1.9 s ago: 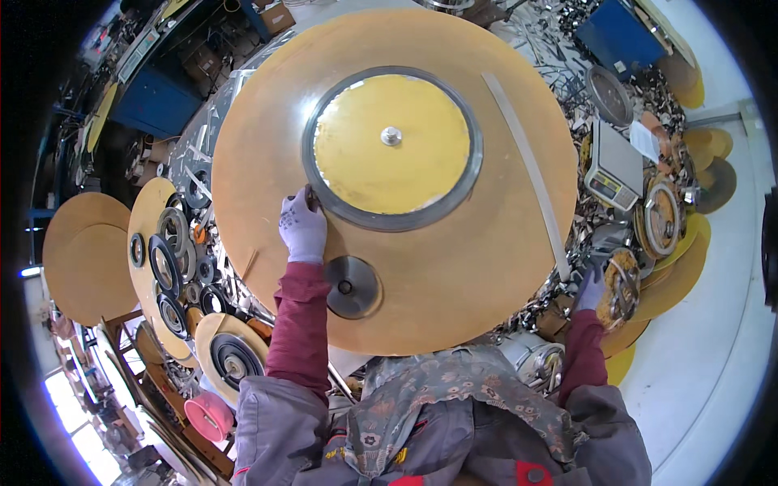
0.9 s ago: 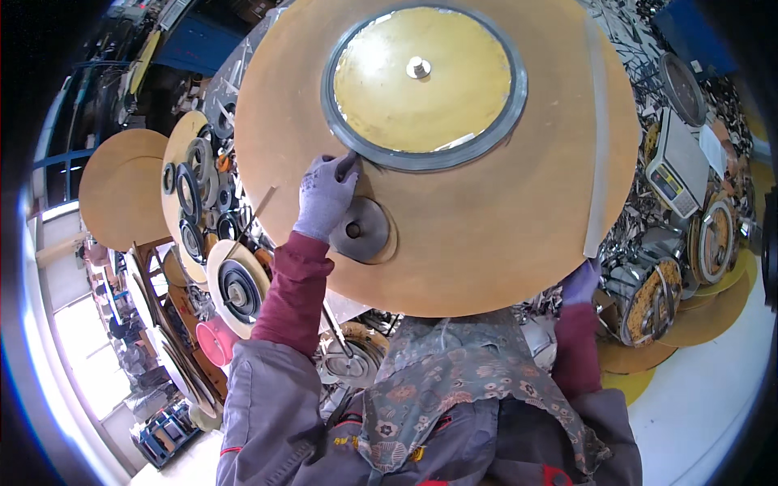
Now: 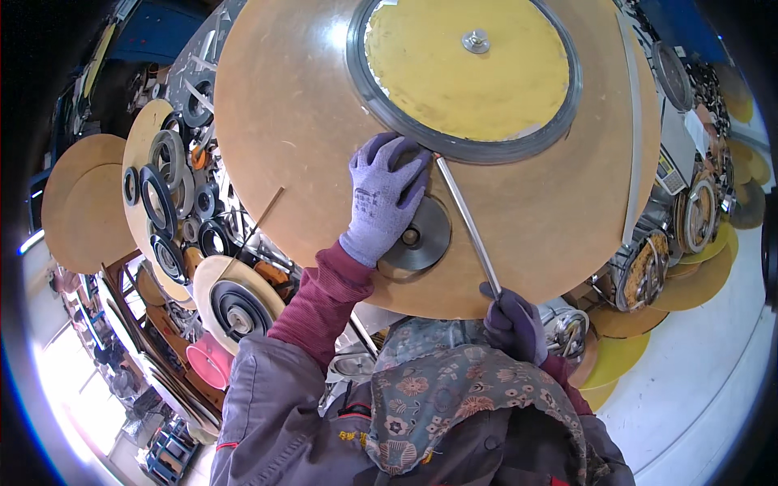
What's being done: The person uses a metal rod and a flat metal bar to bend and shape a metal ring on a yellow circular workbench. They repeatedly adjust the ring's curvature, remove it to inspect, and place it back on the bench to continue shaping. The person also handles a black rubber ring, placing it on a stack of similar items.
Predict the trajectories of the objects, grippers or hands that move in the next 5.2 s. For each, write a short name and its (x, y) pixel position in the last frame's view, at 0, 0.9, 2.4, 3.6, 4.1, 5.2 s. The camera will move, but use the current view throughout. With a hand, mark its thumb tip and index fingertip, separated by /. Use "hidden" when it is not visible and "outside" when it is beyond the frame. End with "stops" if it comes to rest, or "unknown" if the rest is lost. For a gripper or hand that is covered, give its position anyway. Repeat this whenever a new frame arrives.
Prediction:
white notched ring: (699, 215) (699, 215) (699, 215) hidden (627, 166) (482, 50)
thin shiny metal rod: (468, 225) (486, 225) hidden hidden hidden hidden
left hand: (420, 179)/(429, 154) (425, 180)/(427, 153) (485, 180)/(471, 145) (503, 193)/(488, 165) (345, 182)/(387, 143) (373, 81)/(343, 66)
right hand: (508, 294)/(483, 289) (517, 295)/(503, 286) (666, 227)/(668, 228) (762, 201)/(762, 196) (677, 304)/(677, 270) (563, 43)/(563, 18)

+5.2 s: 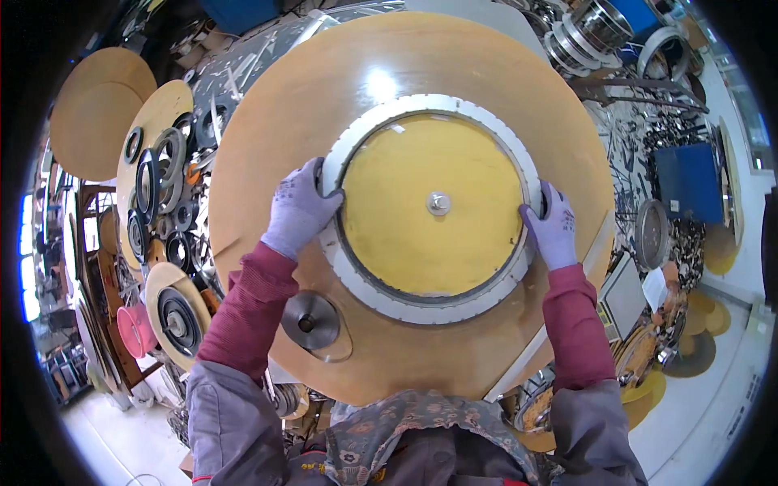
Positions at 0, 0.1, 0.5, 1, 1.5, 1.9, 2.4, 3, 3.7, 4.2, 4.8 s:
white notched ring: (432, 209) (429, 208) (418, 212) (415, 217) stops
long flat metal bar: (557, 318) (557, 318) (560, 309) (637, 241) (582, 134) (555, 104) (554, 99) (547, 101) (572, 158) (582, 182) (585, 197)
left hand: (340, 194)/(325, 167) (339, 185)/(325, 153) (423, 113)/(438, 89) (428, 111)/(444, 95) (449, 119)/(462, 105) (451, 124)/(467, 107) (450, 123)/(462, 109) (455, 127)/(468, 111) (456, 130)/(462, 115) (458, 129)/(464, 113) (460, 127)/(469, 109)
right hand: (526, 208)/(541, 182) (527, 205)/(542, 181) (568, 275)/(608, 268) (644, 223)/(638, 221) (557, 129)/(561, 132) (540, 113)/(543, 110) (533, 109)/(540, 104) (522, 108)/(525, 104) (559, 159)/(562, 159) (572, 185)/(571, 178) (577, 197)/(577, 192)

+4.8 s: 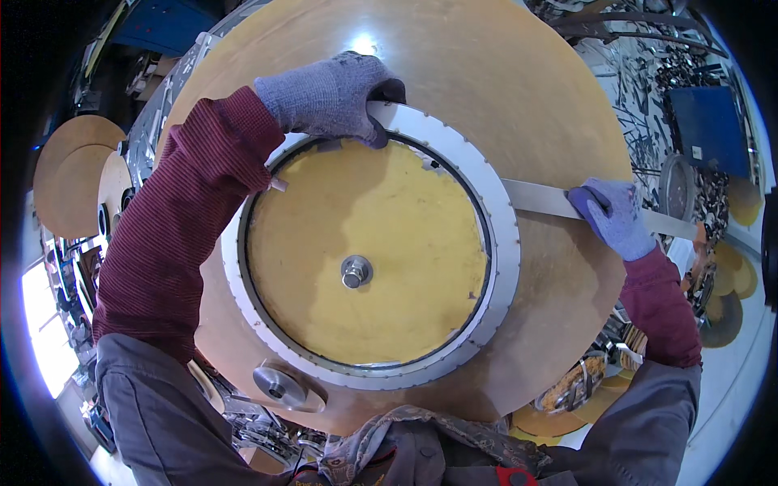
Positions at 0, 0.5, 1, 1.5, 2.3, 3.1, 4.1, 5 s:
coil of grey metal strip: (368, 250) (368, 250) (368, 250) (368, 250) (364, 236) (353, 234) (356, 233) (349, 229)
white notched ring: (371, 245) (374, 249) (371, 251) (366, 255) (369, 234) (355, 234) (342, 243) (348, 232)
long flat metal bar: (590, 205) (595, 221) (565, 187) (520, 143) (554, 304) (521, 324) (488, 302) (451, 268)
left hand: (376, 140)/(392, 102) (382, 141)/(396, 102) (377, 140)/(395, 101) (381, 146)/(396, 107) (354, 109)/(367, 71) (334, 115)/(345, 82) (329, 115)/(342, 79) (315, 118)/(322, 86)
right hand: (580, 198)/(580, 187) (598, 218)/(595, 212) (535, 172)/(541, 167) (470, 124)/(483, 124) (541, 285)/(545, 280) (520, 330)/(510, 302) (463, 332)/(441, 321) (471, 364)/(484, 333)

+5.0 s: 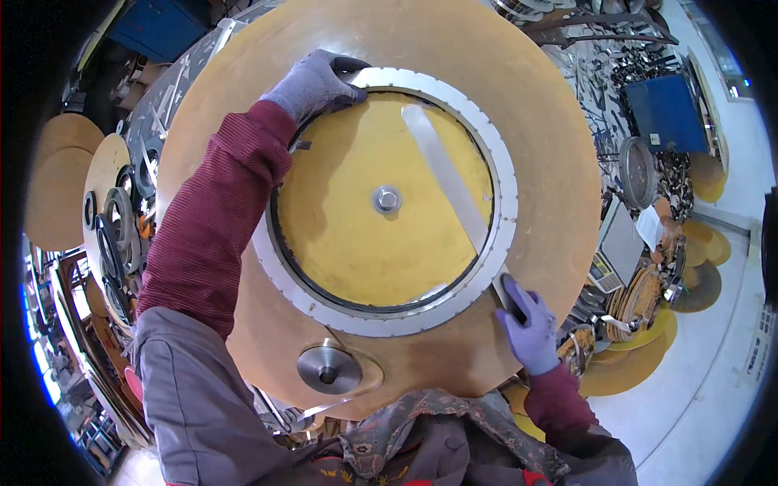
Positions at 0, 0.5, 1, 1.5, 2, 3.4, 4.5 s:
coil of grey metal strip: (383, 200) (385, 202) (388, 211) (391, 226) (361, 262) (509, 276) (508, 278)
white notched ring: (384, 202) (387, 202) (391, 210) (394, 227) (360, 252) (514, 281) (505, 279)
long flat metal bar: (474, 231) (466, 237) (470, 236) (481, 229) (480, 235) (533, 156) (560, 168)
left hand: (363, 96)/(364, 72) (357, 97)/(358, 70) (350, 109)/(349, 81) (350, 121)/(351, 93) (162, 178)/(161, 116) (410, 342)/(417, 317) (450, 353)/(432, 335)
right hand: (504, 315)/(510, 283) (478, 304)/(487, 298) (488, 313)/(492, 293) (491, 305)/(498, 288) (508, 354)/(545, 324) (581, 296)/(576, 285) (565, 246)/(575, 228)

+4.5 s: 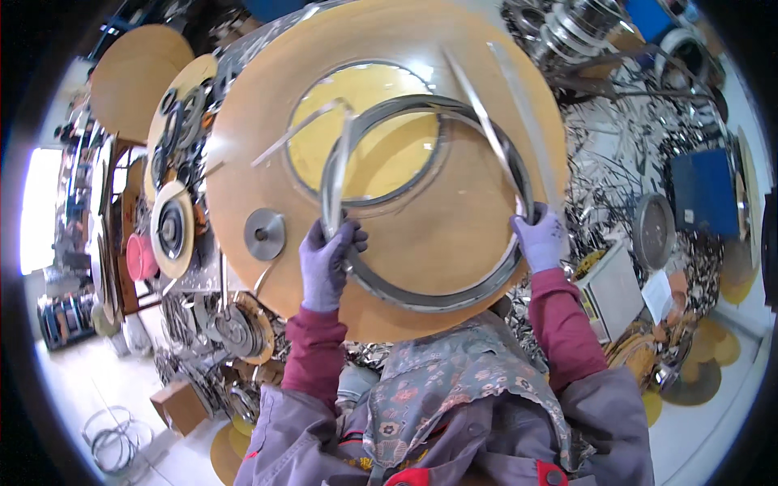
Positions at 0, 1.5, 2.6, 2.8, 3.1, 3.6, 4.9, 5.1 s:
coil of grey metal strip: (428, 203) (614, 290) (616, 291) (616, 291) (613, 292) (608, 290) (451, 237) (428, 236)
left hand: (346, 227)/(344, 216) (587, 297)/(571, 283) (498, 337)/(487, 327) (523, 311)/(517, 300) (614, 255)/(618, 246) (615, 256)/(618, 239) (366, 242)/(345, 236) (344, 243)/(325, 238)
right hand: (514, 220)/(532, 210) (628, 315)/(639, 314) (572, 374)/(579, 367) (603, 363)/(607, 358) (627, 320)/(636, 324) (611, 327)/(616, 339) (546, 219)/(557, 201) (511, 214)/(524, 197)

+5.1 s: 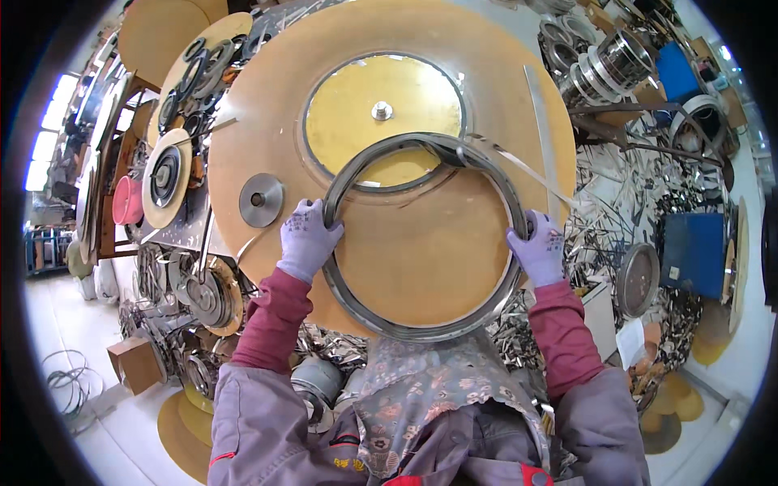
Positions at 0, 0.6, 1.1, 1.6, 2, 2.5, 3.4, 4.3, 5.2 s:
coil of grey metal strip: (424, 237) (428, 222) (432, 205) (431, 200) (429, 195) (429, 207) (433, 217) (419, 231) (415, 234)
left hand: (339, 225)/(321, 216) (395, 160)/(399, 135) (398, 156)/(418, 144) (418, 156)/(425, 142) (434, 150)/(444, 132) (436, 144)/(446, 130) (429, 151)/(433, 141) (326, 268)/(307, 237) (480, 231)/(508, 210)
right hand: (511, 232)/(526, 219) (485, 194)/(499, 162) (489, 176)/(486, 160) (466, 163)/(472, 150) (460, 158)/(465, 143) (455, 152)/(462, 138) (450, 153)/(451, 147) (466, 185)/(479, 143) (563, 230)/(566, 234)

